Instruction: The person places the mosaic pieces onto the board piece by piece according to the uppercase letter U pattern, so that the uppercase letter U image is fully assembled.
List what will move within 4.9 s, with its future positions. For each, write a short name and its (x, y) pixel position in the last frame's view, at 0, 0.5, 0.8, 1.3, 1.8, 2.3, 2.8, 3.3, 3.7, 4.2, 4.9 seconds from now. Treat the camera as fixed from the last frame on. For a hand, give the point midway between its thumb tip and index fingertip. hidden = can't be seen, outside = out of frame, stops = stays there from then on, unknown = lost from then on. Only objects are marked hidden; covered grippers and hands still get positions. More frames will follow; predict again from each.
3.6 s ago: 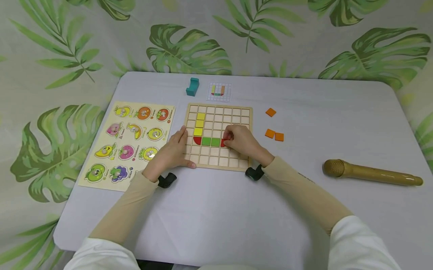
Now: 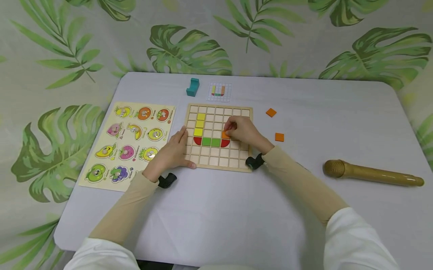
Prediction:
orange square mosaic tile: (279, 137) (279, 137) (279, 137) (279, 137) (279, 137) (276, 138) (254, 131) (231, 125) (227, 126) stops
right hand: (229, 132) (250, 125) (269, 123) (281, 128) (281, 133) (277, 135) (257, 127) (233, 121) (228, 123) (230, 120) (271, 104)

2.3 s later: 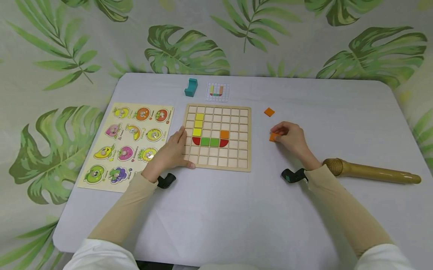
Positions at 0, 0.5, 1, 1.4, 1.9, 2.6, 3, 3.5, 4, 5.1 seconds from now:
orange square mosaic tile: (274, 137) (253, 131) (230, 125) (226, 126) stops
right hand: (276, 135) (256, 127) (231, 121) (226, 123) (229, 120) (269, 104) (276, 105) (272, 111) (268, 109) unknown

